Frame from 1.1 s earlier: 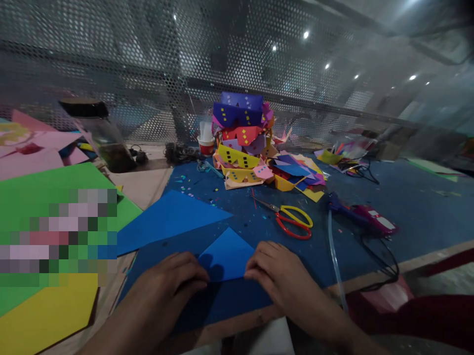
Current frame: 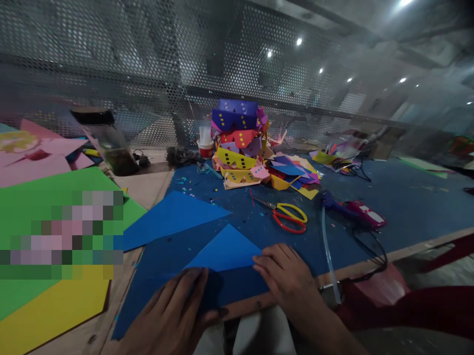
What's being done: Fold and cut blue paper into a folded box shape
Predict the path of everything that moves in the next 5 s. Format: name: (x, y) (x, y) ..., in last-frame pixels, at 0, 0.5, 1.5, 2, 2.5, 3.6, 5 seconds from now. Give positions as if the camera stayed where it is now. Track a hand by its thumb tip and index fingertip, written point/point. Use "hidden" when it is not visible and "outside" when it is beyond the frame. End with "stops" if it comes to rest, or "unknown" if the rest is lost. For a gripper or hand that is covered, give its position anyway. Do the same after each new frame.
red and yellow scissors: (278, 211) (278, 211) (274, 240) (247, 239) (262, 242) (303, 236) (272, 241)
left hand: (206, 316)/(208, 279) (209, 317)/(215, 275) (192, 291)/(217, 270) (194, 294)/(216, 270) (196, 292)/(218, 268) (194, 286)/(216, 268) (193, 287)/(217, 269)
right hand: (260, 264)/(254, 262) (284, 232)/(278, 224) (258, 241)/(255, 248) (231, 240)/(235, 262) (247, 242)/(250, 269) (280, 233)/(283, 258) (255, 241)/(259, 263)

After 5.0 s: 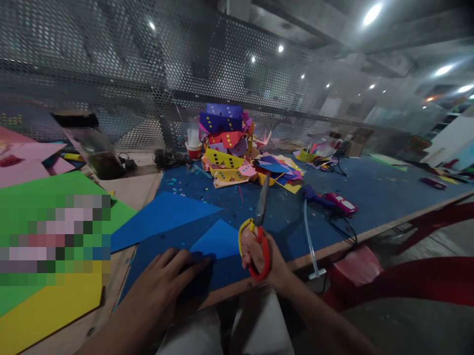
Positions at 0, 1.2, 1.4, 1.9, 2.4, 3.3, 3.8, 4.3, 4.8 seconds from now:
blue paper triangle with folded edge: (221, 244) (218, 245) (219, 246) (214, 246) (208, 250) (222, 241) (220, 241) (216, 243) (205, 251)
red and yellow scissors: (258, 229) (262, 226) (261, 227) (242, 227) (224, 229) (197, 235) (197, 234) (179, 233) (218, 227)
left hand: (188, 280)/(210, 260) (159, 289)/(191, 266) (158, 288)/(188, 266) (164, 287)/(190, 265) (158, 290)/(187, 266) (129, 300)/(167, 276) (130, 296)/(163, 276) (126, 303)/(156, 285) (129, 302)/(167, 276)
right hand: (243, 229)/(248, 249) (246, 229)/(248, 246) (240, 232)/(242, 253) (223, 229)/(225, 256) (208, 231)/(211, 262) (183, 238)/(185, 272) (174, 239)/(176, 272) (157, 241)/(160, 274) (198, 231)/(200, 261)

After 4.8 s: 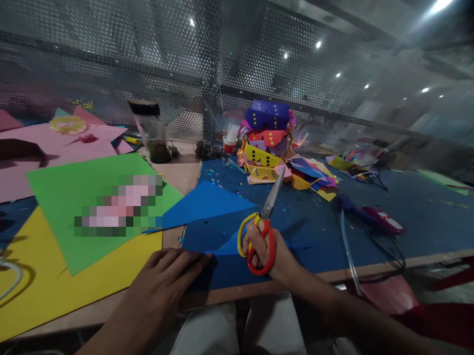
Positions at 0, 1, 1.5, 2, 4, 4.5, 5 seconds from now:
blue paper triangle with folded edge: (243, 243) (252, 240) (252, 239) (252, 238) (250, 200) (252, 201) (255, 202)
red and yellow scissors: (263, 222) (314, 224) (344, 228) (310, 210) (305, 197) stops
right hand: (246, 223)/(243, 251) (289, 227)/(287, 247) (315, 226)/(315, 244) (306, 219)/(313, 216) (299, 207)/(299, 204) (328, 197)/(325, 196) (295, 218)/(293, 205)

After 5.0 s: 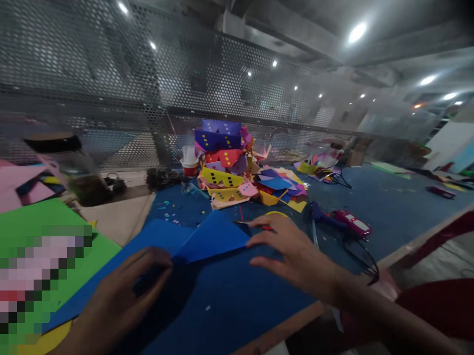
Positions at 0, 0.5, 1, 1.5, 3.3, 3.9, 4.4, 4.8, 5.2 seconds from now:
blue paper triangle with folded edge: (215, 240) (207, 237) (231, 208) (196, 241) hidden (195, 269) (193, 270) (188, 275) (189, 286)
blue hot glue gun: (324, 217) (324, 217) (324, 217) (324, 217) (331, 212) (252, 213) (224, 216) (225, 225) (223, 221)
left hand: (175, 276)/(171, 272) (161, 266)/(158, 251) (169, 270)/(175, 244) (188, 252)/(186, 266) unknown
right hand: (258, 257)/(253, 240) (224, 253)/(223, 212) (235, 221)/(242, 199) (204, 269)/(212, 242) (327, 215)/(328, 209) (244, 229)/(238, 233) (215, 228)/(211, 232) (216, 240)/(212, 243) (214, 243)/(221, 256)

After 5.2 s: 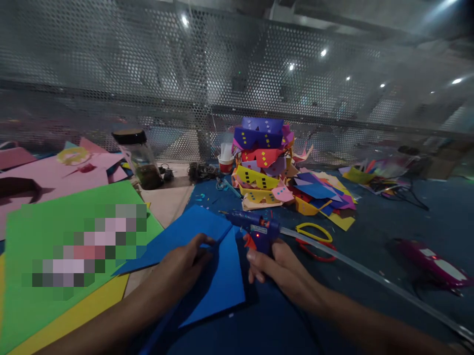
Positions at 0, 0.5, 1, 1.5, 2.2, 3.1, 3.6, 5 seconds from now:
blue paper triangle with folded edge: (215, 282) (216, 297) (215, 292) (219, 281) (217, 268) (216, 264) (214, 263) (215, 268)
blue hot glue gun: (256, 227) (253, 225) (252, 224) (251, 224) (246, 231) (237, 264) (233, 265) (241, 257)
left hand: (212, 252)/(215, 245) (212, 268)/(221, 261) (202, 274)/(217, 267) (202, 265)/(208, 262) (192, 265)/(195, 262) (185, 270)/(193, 267) (184, 271)/(194, 267) (181, 276)/(193, 269)
right hand: (246, 249)/(250, 264) (244, 248)/(251, 264) (242, 245)/(247, 260) (243, 245)/(246, 262) (241, 253)/(245, 274) (232, 286)/(239, 275) (230, 284)/(239, 275) (240, 274)/(250, 265)

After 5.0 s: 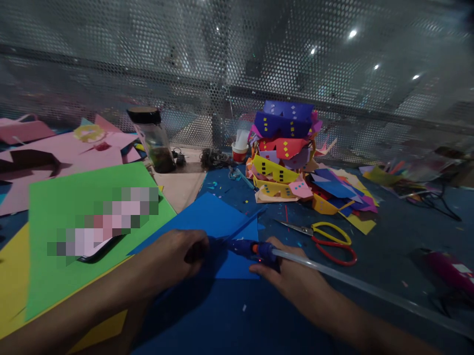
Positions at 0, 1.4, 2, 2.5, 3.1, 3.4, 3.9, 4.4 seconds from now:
blue hot glue gun: (256, 250) (272, 231) (254, 247) (243, 261) (253, 248) (286, 225) (367, 242) (416, 263)
right hand: (252, 267)/(261, 258) (265, 245)/(271, 235) (251, 266)/(258, 254) (241, 281)/(251, 267) (247, 270)/(252, 258) (275, 242)/(274, 244) (356, 255)/(358, 267) (405, 265)/(404, 283)

